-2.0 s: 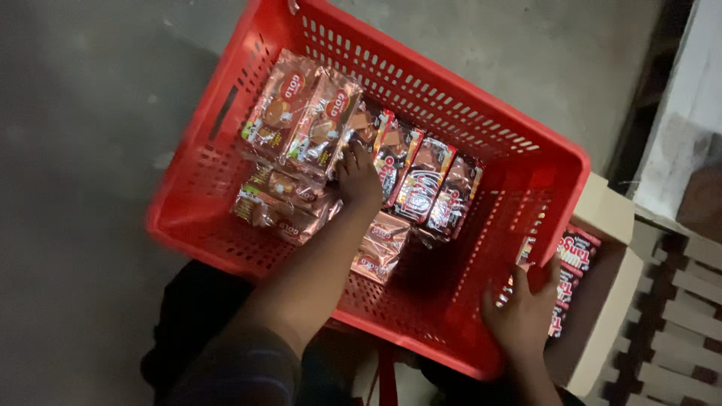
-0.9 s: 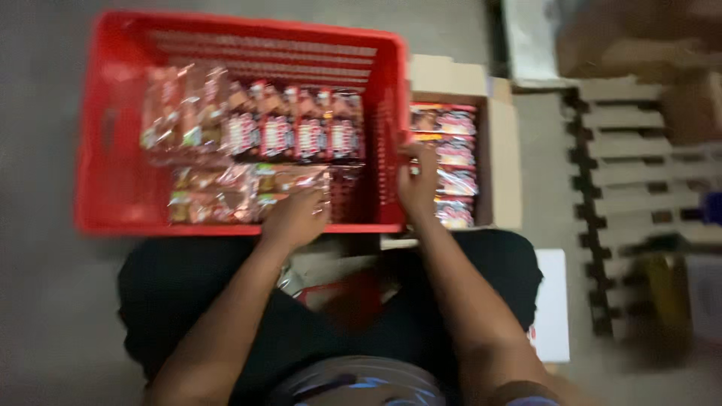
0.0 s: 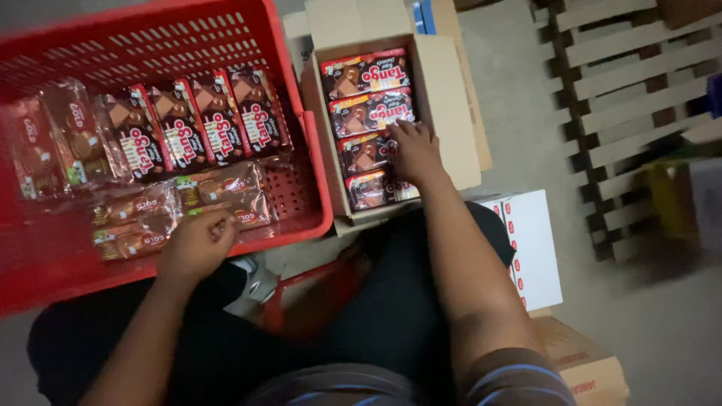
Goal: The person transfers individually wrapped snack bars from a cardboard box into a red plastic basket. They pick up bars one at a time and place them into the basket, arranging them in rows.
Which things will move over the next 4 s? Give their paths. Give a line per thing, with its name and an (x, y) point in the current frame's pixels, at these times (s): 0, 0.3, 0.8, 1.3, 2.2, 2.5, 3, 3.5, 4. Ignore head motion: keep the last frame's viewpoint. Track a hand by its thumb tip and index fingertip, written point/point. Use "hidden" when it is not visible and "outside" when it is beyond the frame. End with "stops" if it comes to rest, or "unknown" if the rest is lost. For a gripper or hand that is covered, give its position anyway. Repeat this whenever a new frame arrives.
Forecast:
red plastic basket: (141, 147) (141, 147) (141, 147) (141, 147) (141, 147) (144, 142) (167, 154) (175, 157) (177, 160)
Tango chocolate wafer pack: (375, 150) (374, 149) (375, 152) (381, 154) (237, 245) (178, 199) (186, 131) (179, 126) (178, 122)
left hand: (233, 226)/(233, 232) (233, 223)/(231, 230) (231, 220)/(232, 229) (230, 220)/(226, 233) (239, 256)/(223, 227) (175, 215)/(163, 201) (192, 132)/(181, 130) (236, 162)/(224, 128) (221, 163)/(211, 121)
right hand: (394, 154)/(391, 128) (391, 155)/(385, 134) (386, 172)/(389, 145) (388, 158)/(396, 144) (260, 238)/(266, 234) (270, 176)/(269, 143) (275, 180)/(280, 148) (277, 175)/(278, 151) (276, 176)/(274, 152)

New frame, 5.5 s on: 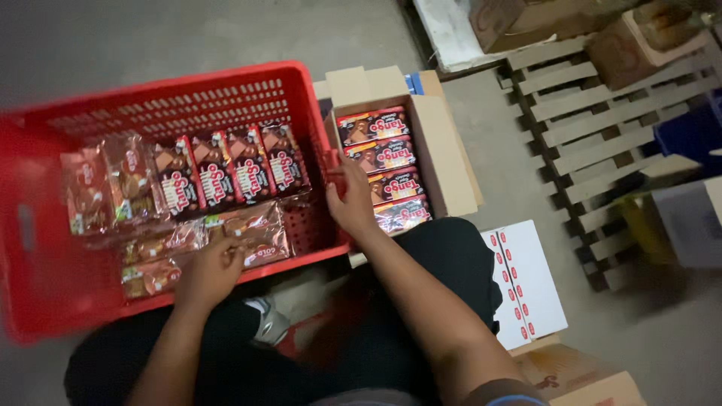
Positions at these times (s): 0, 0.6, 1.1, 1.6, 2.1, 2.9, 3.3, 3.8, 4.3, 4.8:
red plastic basket: (169, 197) (176, 192) (176, 192) (176, 192) (176, 192) (176, 192) (184, 195) (182, 201) (181, 197) (177, 196)
Tango chocolate wafer pack: (381, 156) (377, 159) (378, 162) (381, 168) (402, 174) (260, 225) (248, 183) (251, 167) (248, 164) (245, 161)
left hand: (244, 257)/(241, 252) (237, 258)/(237, 255) (229, 258)/(235, 258) (233, 254)/(236, 261) (233, 251)/(237, 249) (247, 237)/(234, 220) (236, 192)/(226, 183) (248, 177)/(235, 165) (281, 193)/(273, 171) (268, 182)/(267, 165)
right hand: (332, 189)/(332, 175) (390, 156)/(386, 138) (392, 168)/(390, 143) (398, 181)/(393, 164) (411, 174)/(416, 170) (274, 234)/(282, 225) (303, 184)/(313, 140) stops

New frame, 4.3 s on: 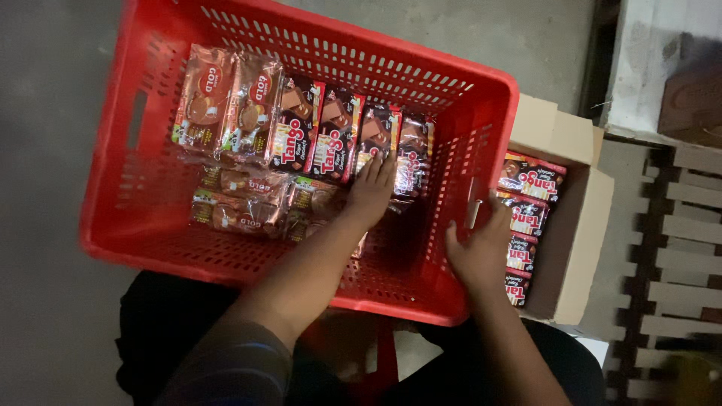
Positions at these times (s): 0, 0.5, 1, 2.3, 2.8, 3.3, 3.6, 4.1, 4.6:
left hand: (391, 191)/(395, 164) (385, 175)/(393, 155) (397, 219)/(408, 188) (398, 232)/(389, 212) (365, 269)/(364, 267) (358, 264)/(357, 269) (355, 263)/(349, 268) (333, 256)/(342, 244) (330, 267)/(324, 263)
right hand: (454, 226)/(489, 195) (452, 230)/(491, 195) (456, 228)/(492, 196) (456, 229)/(492, 194) (471, 220)/(500, 194) (523, 266)/(522, 253) (512, 238)/(515, 228) (561, 200)/(545, 191) (568, 192)/(570, 187)

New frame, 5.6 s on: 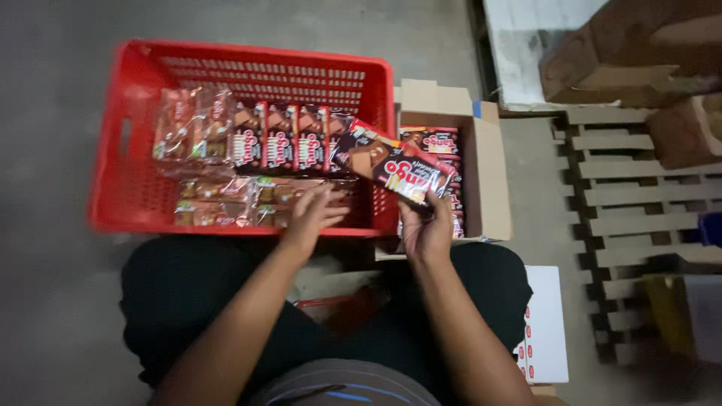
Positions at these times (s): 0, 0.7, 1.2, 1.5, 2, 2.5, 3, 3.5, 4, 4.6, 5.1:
red plastic basket: (244, 141) (251, 143) (243, 156) (245, 155) (245, 155) (245, 156) (245, 155) (243, 153) (252, 143) stops
Tango chocolate wafer pack: (395, 165) (294, 152) (346, 147) (346, 146) (345, 148) (345, 143) stops
left hand: (328, 192)/(331, 188) (277, 143)/(267, 138) (341, 139)/(337, 125) (338, 139)/(340, 124) (357, 170)/(355, 149) (348, 160)/(344, 136) (347, 153)/(337, 131) (324, 215)/(325, 212) (329, 207)/(322, 210) (326, 202)/(320, 211) (324, 203)/(319, 213)
right hand: (428, 191)/(431, 192) (381, 170)/(403, 139) (382, 174)/(403, 141) (382, 173)/(401, 139) (378, 169)/(397, 136) (380, 169)/(397, 137) (382, 170)/(398, 140) (385, 165)/(400, 142) (418, 185)/(417, 178) (441, 223)/(433, 211) (438, 229)/(431, 219)

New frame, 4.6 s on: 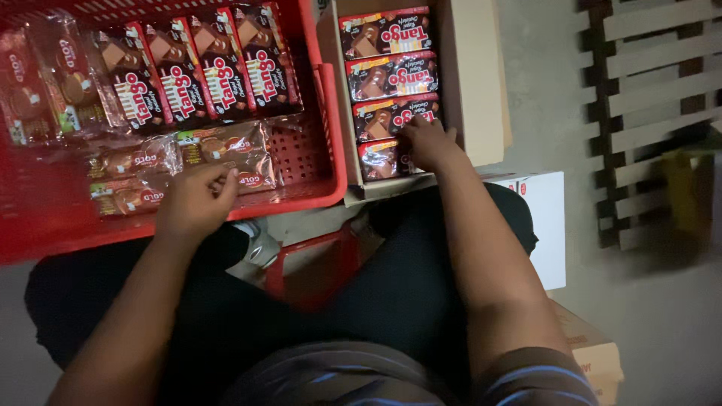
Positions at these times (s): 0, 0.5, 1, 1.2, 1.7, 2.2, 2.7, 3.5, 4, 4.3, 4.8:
red plastic basket: (147, 90) (147, 90) (147, 90) (147, 90) (147, 90) (147, 90) (147, 90) (171, 109) (172, 109) (174, 114) (173, 107)
Tango chocolate wafer pack: (393, 158) (401, 156) (406, 156) (406, 153) (403, 124) (372, 157) (240, 217) (164, 70) (161, 69) (132, 71) (129, 70)
left hand: (236, 176)/(233, 187) (236, 174)/(235, 188) (235, 175)/(235, 191) (235, 177)/(233, 190) (236, 174)/(233, 191) (235, 178)/(233, 173) (237, 233)/(236, 212) (179, 91)/(171, 92) (210, 117)/(184, 68) (210, 120)/(156, 74) (202, 115)/(147, 71)
right hand: (411, 152)/(401, 137) (408, 162)/(399, 148) (372, 166)/(362, 147) (372, 158)/(365, 145) (403, 119)/(402, 95) (425, 114)/(439, 95) (302, 149)/(304, 123) (312, 127)/(311, 83) (309, 131)/(304, 76) (309, 131)/(304, 76) (303, 129)/(304, 78)

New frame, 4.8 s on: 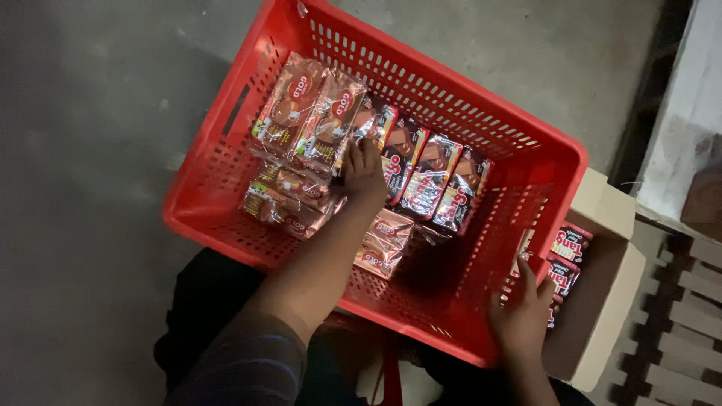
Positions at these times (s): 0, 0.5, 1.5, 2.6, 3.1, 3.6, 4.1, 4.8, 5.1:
red plastic basket: (376, 180) (373, 177) (367, 158) (367, 158) (367, 158) (367, 158) (378, 173) (370, 176) (371, 179)
Tango chocolate wafer pack: (554, 309) (554, 309) (554, 309) (523, 303) (576, 313) (513, 365) (427, 236) (416, 169) (411, 166)
left hand: (382, 193)/(373, 142) (373, 178)/(375, 135) (420, 291)/(415, 290) (402, 278)/(402, 283) (417, 287)/(414, 293) (470, 338)/(462, 299) (414, 234)/(409, 215) (421, 188)/(430, 149) (405, 207)/(431, 173)
right hand: (493, 289)/(521, 257) (492, 290)/(519, 256) (561, 315)/(562, 304) (526, 317)/(543, 303) (587, 339)/(597, 328) (523, 385)/(521, 369) (507, 289)/(556, 266) (495, 279)/(543, 261) (496, 278)/(542, 260)

